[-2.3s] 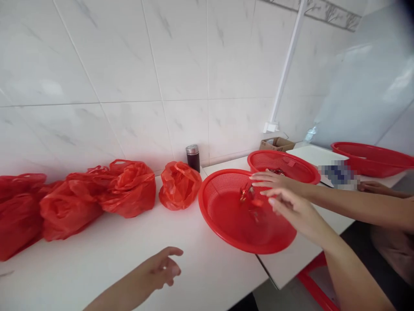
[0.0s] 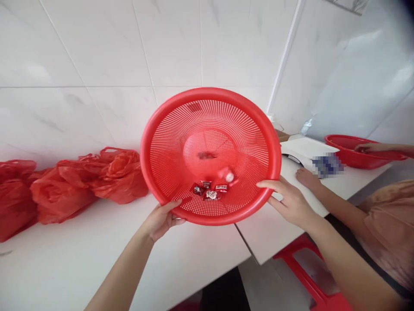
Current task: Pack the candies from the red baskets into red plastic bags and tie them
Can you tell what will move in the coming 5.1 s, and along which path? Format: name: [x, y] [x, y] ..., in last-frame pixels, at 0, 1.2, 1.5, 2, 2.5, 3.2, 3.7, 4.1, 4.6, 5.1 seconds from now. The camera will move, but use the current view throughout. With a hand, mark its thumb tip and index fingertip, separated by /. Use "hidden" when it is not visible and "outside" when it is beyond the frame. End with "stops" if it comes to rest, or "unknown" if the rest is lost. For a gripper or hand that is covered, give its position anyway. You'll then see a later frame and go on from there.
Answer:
red plastic basket: hidden [251, 179] [251, 179] [229, 177] [226, 204] [225, 204] [212, 177] [197, 183] [197, 179] [297, 176]
red plastic basket: [210, 155] [246, 129] [259, 120] [321, 165] [259, 153] [226, 164] stops
dark red wrapped candies: [212, 187] [171, 231] [158, 230] [161, 228] [161, 228] [156, 225] [145, 230] stops
gold and red wrapped candies: [238, 191] [238, 191] [238, 191] [238, 191] [238, 191] [238, 191] [238, 191] [204, 194] [205, 208] [204, 208]
left hand: [183, 201]/[185, 199] [166, 226]/[157, 215] [187, 230]/[183, 212] [218, 196]/[219, 192] [206, 235]/[209, 230] [179, 228]/[182, 216] [169, 225]/[168, 213] [215, 213]/[203, 189] [211, 214]/[209, 200] [206, 220]/[205, 207]

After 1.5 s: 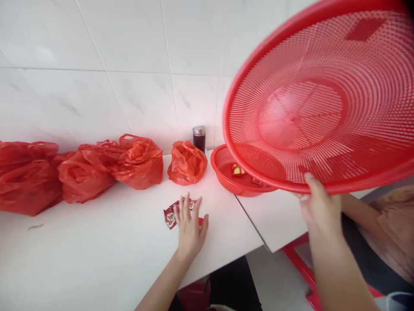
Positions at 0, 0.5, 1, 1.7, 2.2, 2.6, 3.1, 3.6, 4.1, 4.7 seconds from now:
red plastic basket: [245, 173] [247, 169] [247, 192] [241, 194] [231, 167] [220, 171] [220, 167] [319, 170] [315, 205] [293, 196]
red plastic basket: [320, 104] [362, 157] [282, 145] [268, 150] stops
dark red wrapped candies: [180, 213] [183, 211] [183, 211] [173, 209] [164, 213] stops
gold and red wrapped candies: [241, 172] [241, 172] [241, 172] [241, 172] [241, 172] [224, 182] [222, 196] [222, 196] [219, 197] [215, 199]
left hand: [205, 215]/[202, 199] [234, 186]/[235, 183] [225, 221]/[228, 217] [194, 213]/[196, 203] [186, 210]/[185, 199] [230, 202]/[221, 178] [225, 203]/[225, 189] [221, 208]/[221, 196] [216, 205]/[214, 193] [213, 211]/[211, 199]
right hand: [306, 174]/[317, 161] [357, 200]/[362, 193] [292, 158]/[287, 157] [281, 191]/[274, 184] [271, 179]/[268, 162] [266, 193]/[263, 166] [271, 196]/[268, 174] [373, 213]/[374, 198] [358, 234]/[353, 231] [229, 192]/[225, 192]

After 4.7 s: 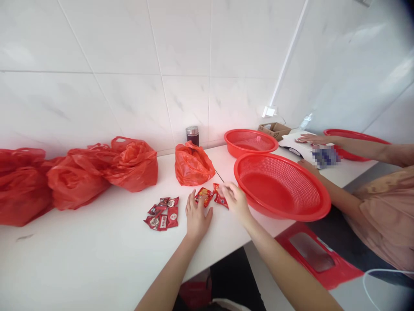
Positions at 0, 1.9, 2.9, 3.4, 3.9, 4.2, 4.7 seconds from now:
gold and red wrapped candies: [211, 196] hidden [211, 196] [202, 196] [206, 186] [182, 205] [164, 239]
red plastic bag: hidden [189, 203] [142, 273] [155, 262] [165, 254] [171, 248] [156, 252]
right hand: [223, 188]/[219, 189] [218, 172]/[216, 174] [203, 233]/[192, 221] [194, 207]/[197, 189] [205, 189]/[205, 179] [179, 218]/[179, 195] [186, 246]/[171, 221]

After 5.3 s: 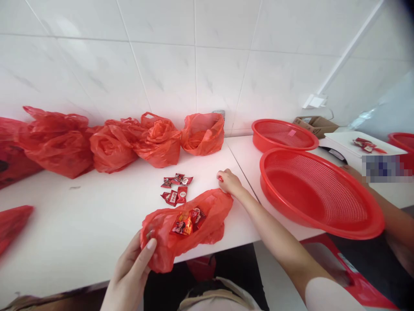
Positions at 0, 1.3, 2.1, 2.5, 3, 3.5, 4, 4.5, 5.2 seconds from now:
red plastic bag: [186, 228] [172, 255] [190, 227] [201, 226] [208, 234] [203, 222] [203, 225] [206, 218] [208, 214]
right hand: [221, 179]/[218, 179] [256, 173]/[247, 171] [217, 195]/[220, 197] [221, 194]/[209, 191] [206, 200]/[203, 201] [230, 177]/[225, 176] [211, 195]/[211, 186] [214, 188]/[212, 191] [216, 187]/[213, 190]

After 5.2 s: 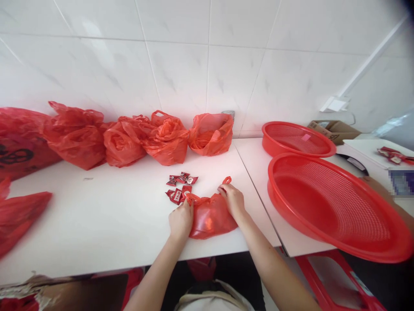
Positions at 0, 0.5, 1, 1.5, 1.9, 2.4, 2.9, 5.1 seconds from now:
red plastic bag: [211, 216] [211, 217] [216, 231] [214, 218] [214, 216] [215, 218] [208, 210] hidden
left hand: [190, 204]/[188, 206] [190, 203]/[190, 209] [202, 217]/[203, 218] [198, 205]/[196, 214] [198, 205]/[195, 209] [198, 207]/[196, 213] [185, 226]/[196, 220] unknown
right hand: [221, 189]/[218, 191] [223, 189]/[220, 192] [221, 202]/[220, 189] [225, 190]/[220, 185] [223, 190]/[218, 189] [225, 190]/[220, 189] [234, 177]/[226, 176] [214, 124]/[213, 124]

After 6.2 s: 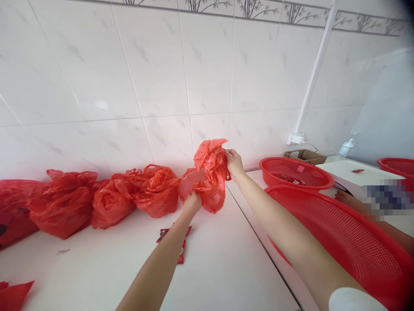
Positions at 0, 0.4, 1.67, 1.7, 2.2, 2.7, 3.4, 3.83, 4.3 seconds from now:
dark red wrapped candies: [175, 242] [175, 242] [175, 242] [175, 242] [175, 242] [175, 242] [175, 242] [167, 250] [168, 251]
red plastic bag: [193, 184] [194, 184] outside outside [180, 310] outside outside outside outside
red bag stuffed with spare bags: [212, 173] [214, 192] [206, 191] stops
left hand: [203, 194]/[199, 190] [195, 180]/[188, 174] [181, 265]/[186, 262] [179, 273]/[185, 269] outside outside outside outside outside
right hand: [226, 150]/[223, 155] [212, 167]/[211, 170] [187, 284]/[187, 265] [187, 302]/[184, 276] [228, 257]/[225, 257] [236, 305]/[218, 295] outside/[207, 310] [169, 265]/[171, 223] [171, 260]/[165, 249]

